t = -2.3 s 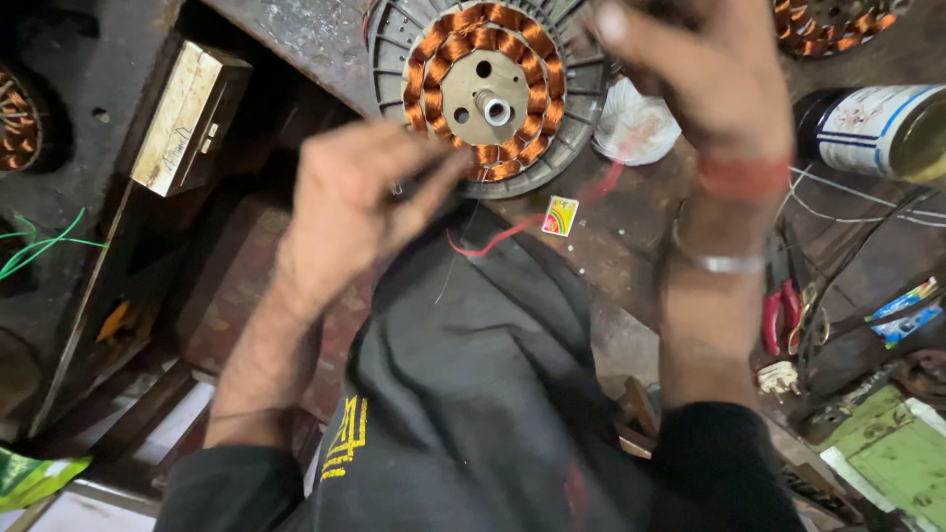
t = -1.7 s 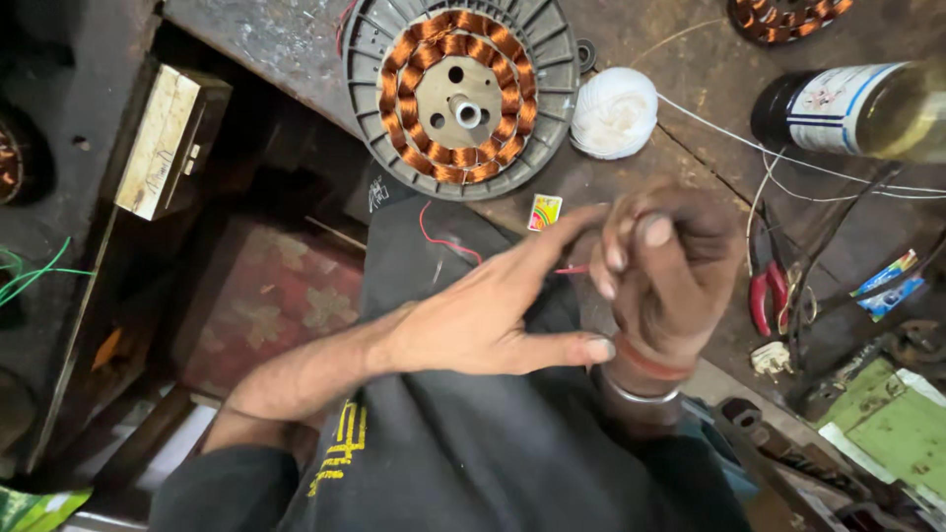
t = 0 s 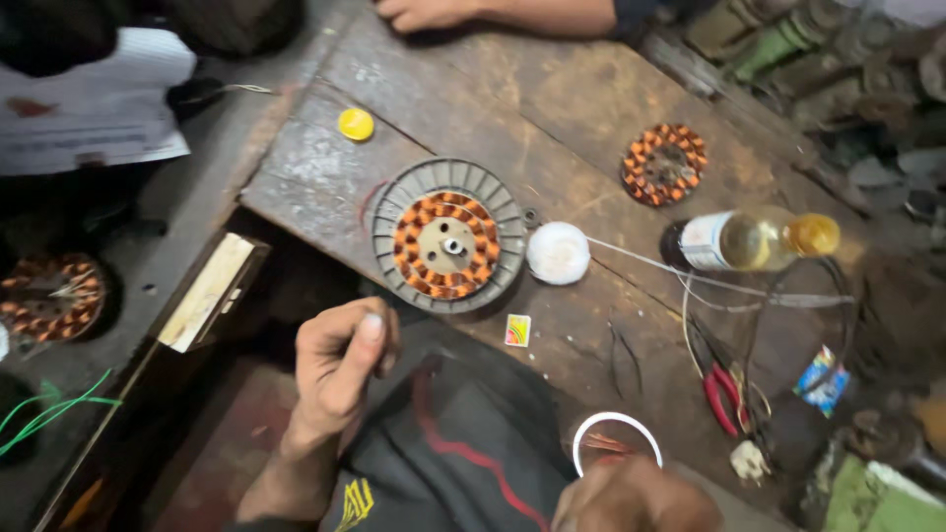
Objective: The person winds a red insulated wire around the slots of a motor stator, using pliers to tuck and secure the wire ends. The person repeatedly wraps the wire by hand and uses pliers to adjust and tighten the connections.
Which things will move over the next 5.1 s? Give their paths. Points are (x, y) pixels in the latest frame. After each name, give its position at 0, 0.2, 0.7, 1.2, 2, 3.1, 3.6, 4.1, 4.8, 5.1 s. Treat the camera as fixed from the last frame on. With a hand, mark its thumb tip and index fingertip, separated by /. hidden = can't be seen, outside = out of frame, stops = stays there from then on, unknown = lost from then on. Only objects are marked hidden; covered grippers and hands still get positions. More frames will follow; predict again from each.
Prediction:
red insulated wire: hidden (487, 460) (491, 456) (546, 385) (649, 368) (647, 373) (659, 365) (536, 319) (506, 337) (511, 284)
left hand: (375, 319)/(378, 359) (371, 322)/(372, 362) (373, 322)/(376, 364) (564, 358)/(581, 305) (636, 351)/(643, 346) (631, 395)/(638, 334) (497, 364)/(500, 360) (522, 328)/(517, 313) (502, 285)/(495, 271) (504, 280)/(503, 266)

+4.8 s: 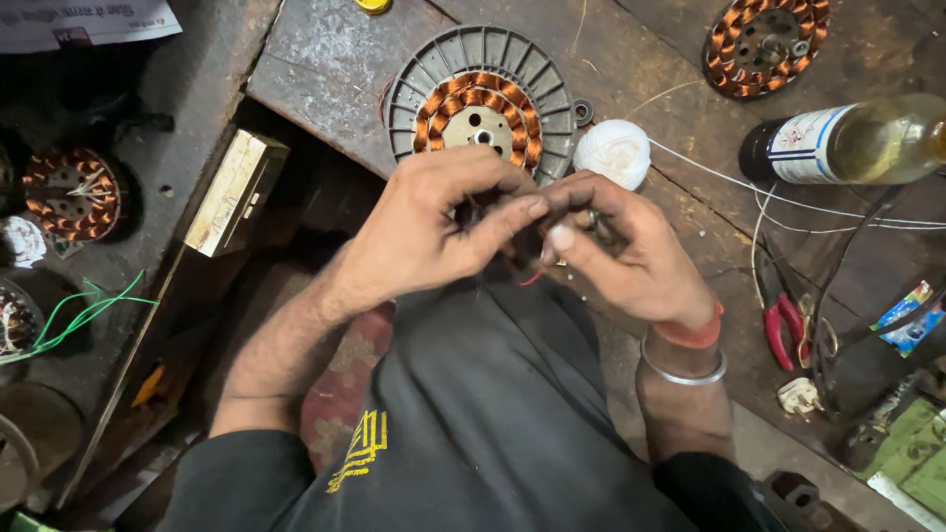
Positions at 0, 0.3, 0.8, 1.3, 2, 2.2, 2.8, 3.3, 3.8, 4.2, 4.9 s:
red insulated wire: (532, 276) (544, 210) (541, 240) (540, 253) (543, 250) (550, 250) (428, 259) (513, 241) (506, 226) (519, 193) (512, 201)
left hand: (531, 212)/(524, 194) (534, 205)/(535, 187) (534, 232)/(529, 217) (536, 248)/(531, 232) (530, 257)/(518, 242) (541, 248)/(535, 230) (406, 254)/(415, 265) (501, 263)/(505, 234) (495, 233)/(502, 197) (491, 214)/(508, 172) (502, 209)/(524, 185)
right hand: (554, 238)/(543, 208) (555, 228)/(552, 213) (553, 261)/(543, 252) (547, 263)/(538, 253) (534, 275)/(535, 258) (534, 272)/(549, 261) (572, 219)/(580, 204) (520, 202)/(531, 199) (513, 221)/(531, 204) (540, 218)/(545, 213) (567, 227)/(577, 216)

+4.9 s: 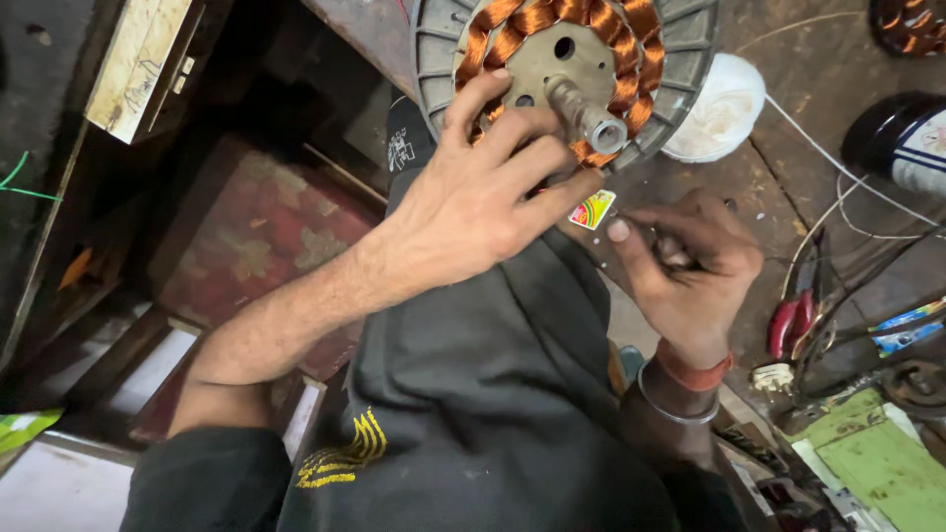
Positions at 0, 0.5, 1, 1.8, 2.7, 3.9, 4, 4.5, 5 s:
red insulated wire: (558, 210) (547, 201) (596, 206) hidden hidden hidden hidden hidden hidden
left hand: (540, 204)/(580, 180) (513, 204)/(533, 187) (549, 207)/(582, 190) (556, 219)/(579, 204) (543, 224)/(585, 200) (544, 215)/(588, 196) (546, 219)/(590, 200) (542, 218)/(587, 191) (551, 214)/(592, 191)
right hand: (617, 226)/(636, 217) (603, 219)/(625, 198) (605, 222)/(600, 217) (611, 217)/(617, 214) (610, 215)/(616, 207) (621, 203)/(635, 197) (622, 192)/(637, 181) (623, 204)/(637, 192) (620, 204)/(633, 192)

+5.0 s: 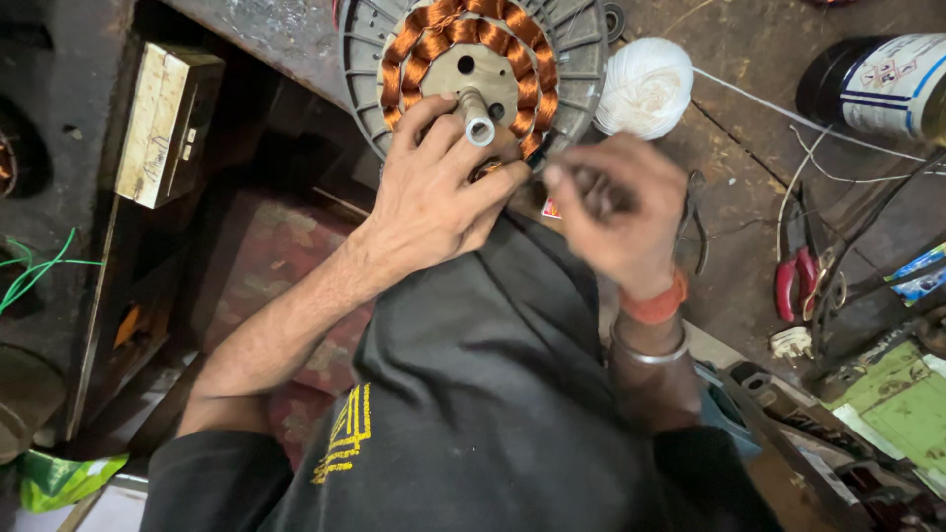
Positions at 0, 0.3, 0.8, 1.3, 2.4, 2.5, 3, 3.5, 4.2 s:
right hand: (555, 174)/(562, 160) (524, 220)/(527, 203) (531, 218)/(535, 201) (548, 182)/(555, 169) (523, 208)/(534, 203) (524, 209)/(535, 201) (522, 207)/(530, 201) (523, 206)/(531, 199) (536, 211)/(543, 194)

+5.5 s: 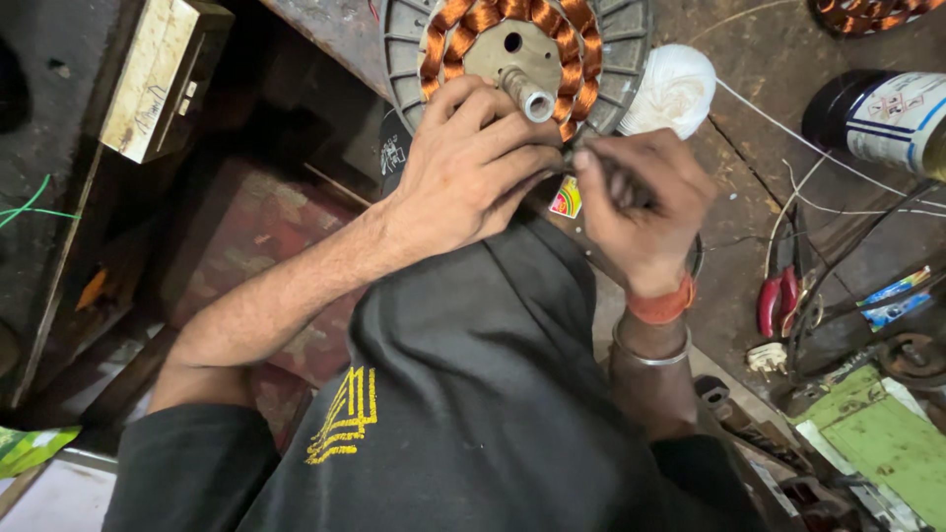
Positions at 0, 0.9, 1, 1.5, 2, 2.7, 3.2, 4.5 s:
right hand: (575, 172)/(585, 158) (581, 171)/(589, 155) (563, 183)/(571, 170) (576, 168)/(584, 153) (551, 193)/(558, 178) (560, 198)/(567, 189) stops

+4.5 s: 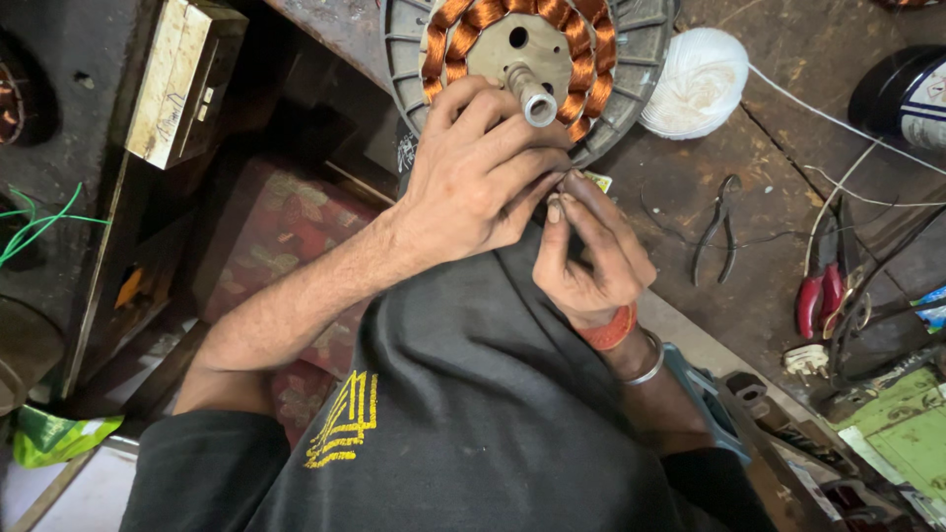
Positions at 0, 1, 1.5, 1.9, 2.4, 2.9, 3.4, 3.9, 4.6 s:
left hand: (548, 177)/(560, 152) (549, 179)/(566, 156) (544, 171)/(551, 149) (527, 176)/(548, 146) (529, 184)/(549, 150) (530, 185)/(553, 149) (527, 184)/(552, 149) (538, 180)/(552, 149) (541, 179)/(550, 152)
right hand: (563, 199)/(570, 190) (556, 206)/(579, 185) (580, 192)/(590, 182) (569, 189)/(576, 171) (581, 164)/(590, 151) (559, 196)/(565, 181) (581, 170)/(589, 165) (581, 156)/(591, 147) (562, 201)/(569, 195)

